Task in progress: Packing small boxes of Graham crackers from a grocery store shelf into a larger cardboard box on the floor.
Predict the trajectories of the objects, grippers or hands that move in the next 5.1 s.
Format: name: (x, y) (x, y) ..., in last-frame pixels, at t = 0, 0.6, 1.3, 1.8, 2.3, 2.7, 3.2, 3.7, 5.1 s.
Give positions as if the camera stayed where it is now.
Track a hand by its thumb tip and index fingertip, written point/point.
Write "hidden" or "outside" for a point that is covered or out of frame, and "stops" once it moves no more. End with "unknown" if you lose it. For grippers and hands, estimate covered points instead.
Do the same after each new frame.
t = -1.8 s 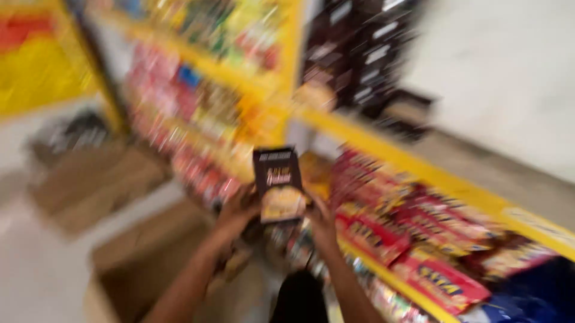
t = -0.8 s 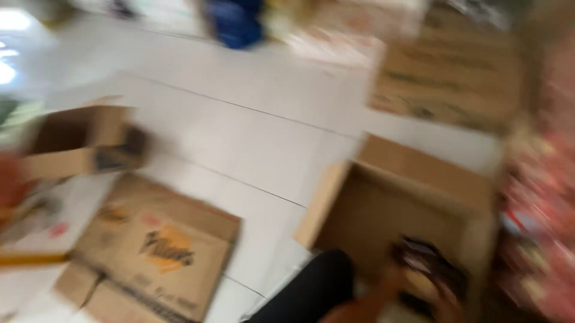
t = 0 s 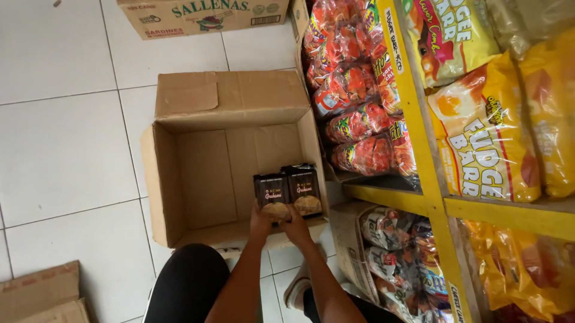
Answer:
dark brown Grahams cracker pack: (272, 197) (275, 196) (276, 184) hidden hidden hidden hidden hidden (248, 195)
dark brown Grahams cracker pack: outside outside outside outside outside outside outside hidden (211, 192)
left hand: (268, 213)/(258, 197) (275, 212)/(266, 200) (304, 190)/(301, 182) outside outside outside unknown
right hand: (278, 223)/(286, 205) (282, 230)/(282, 219) (359, 292)/(360, 269) outside outside outside outside unknown

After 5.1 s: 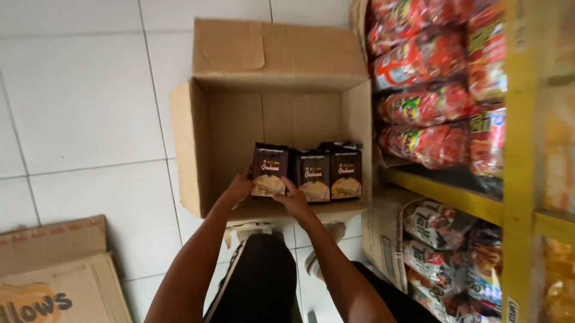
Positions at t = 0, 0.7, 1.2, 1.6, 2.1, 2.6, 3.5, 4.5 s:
dark brown Grahams cracker pack: (270, 170) (268, 173) (295, 192) stops
left hand: (255, 186)/(257, 168) (260, 192)/(253, 175) (259, 201)/(259, 192) (306, 209)/(305, 195) outside unknown
right hand: (275, 194)/(282, 176) (262, 195)/(275, 186) (298, 219)/(299, 210) (330, 239)/(325, 230) outside unknown

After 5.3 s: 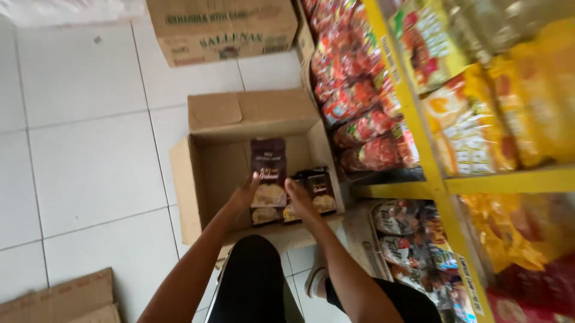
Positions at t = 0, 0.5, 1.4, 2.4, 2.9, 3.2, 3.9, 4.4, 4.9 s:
dark brown Grahams cracker pack: (268, 174) (258, 208) (259, 192) stops
left hand: (258, 175)/(256, 173) (247, 205)/(244, 208) (255, 216)/(247, 197) outside unknown
right hand: (289, 178)/(287, 179) (267, 206)/(266, 214) (293, 231)/(291, 229) unknown

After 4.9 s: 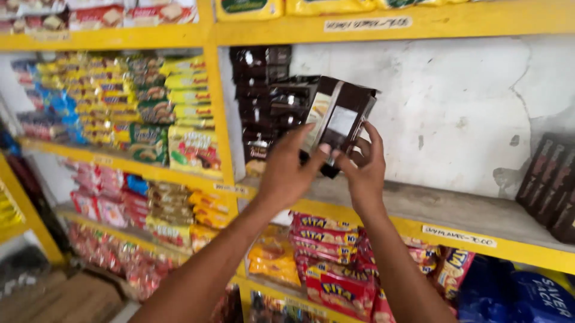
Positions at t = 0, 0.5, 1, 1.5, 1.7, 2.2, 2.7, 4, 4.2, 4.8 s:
dark brown Grahams cracker pack: (337, 121) (213, 229) (163, 314) outside outside outside outside outside outside hidden
left hand: (319, 145)/(308, 124) (216, 251)/(209, 228) outside/(157, 314) outside outside outside outside outside outside (279, 141)/(276, 137)
right hand: (337, 153)/(361, 124) (227, 305)/(222, 280) outside/(187, 303) outside outside outside outside outside (225, 322)/(225, 319) (305, 134)/(304, 130)

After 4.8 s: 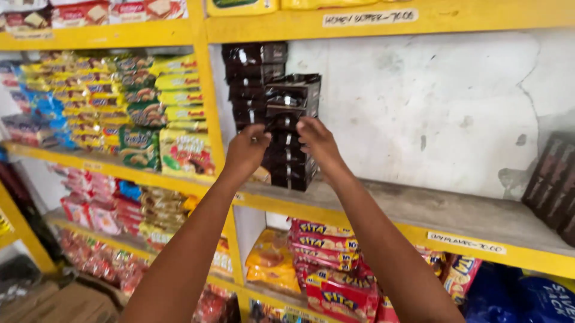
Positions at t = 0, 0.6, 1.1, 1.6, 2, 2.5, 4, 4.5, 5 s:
dark brown Grahams cracker pack: (293, 91) (307, 89) (322, 93) (305, 120) (242, 225) (184, 316) outside outside outside
left hand: (269, 137)/(266, 133) (299, 99)/(298, 97) (311, 122)/(316, 114) (289, 135)/(273, 120) (235, 232)/(226, 202) outside/(162, 298) outside outside outside
right hand: (296, 129)/(295, 125) (332, 101)/(325, 105) (347, 93)/(330, 104) (320, 138)/(330, 115) (253, 192)/(259, 163) (188, 262)/(178, 260) outside outside outside

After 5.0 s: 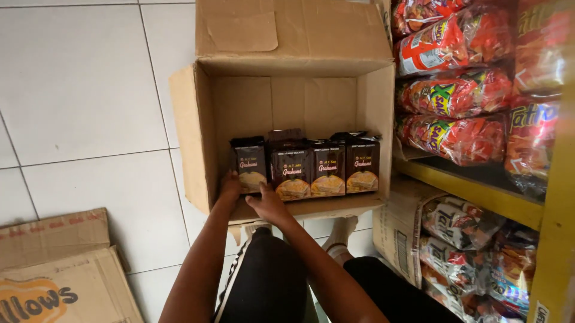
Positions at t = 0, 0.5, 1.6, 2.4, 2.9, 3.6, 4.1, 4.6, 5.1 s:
dark brown Grahams cracker pack: (250, 164) (250, 162) hidden hidden hidden hidden hidden hidden (283, 226)
dark brown Grahams cracker pack: hidden hidden hidden hidden hidden hidden hidden outside (355, 155)
left hand: (235, 169)/(235, 169) (249, 180)/(235, 163) (478, 208)/(500, 183) unknown
right hand: (248, 197)/(264, 183) (262, 200)/(270, 182) outside unknown

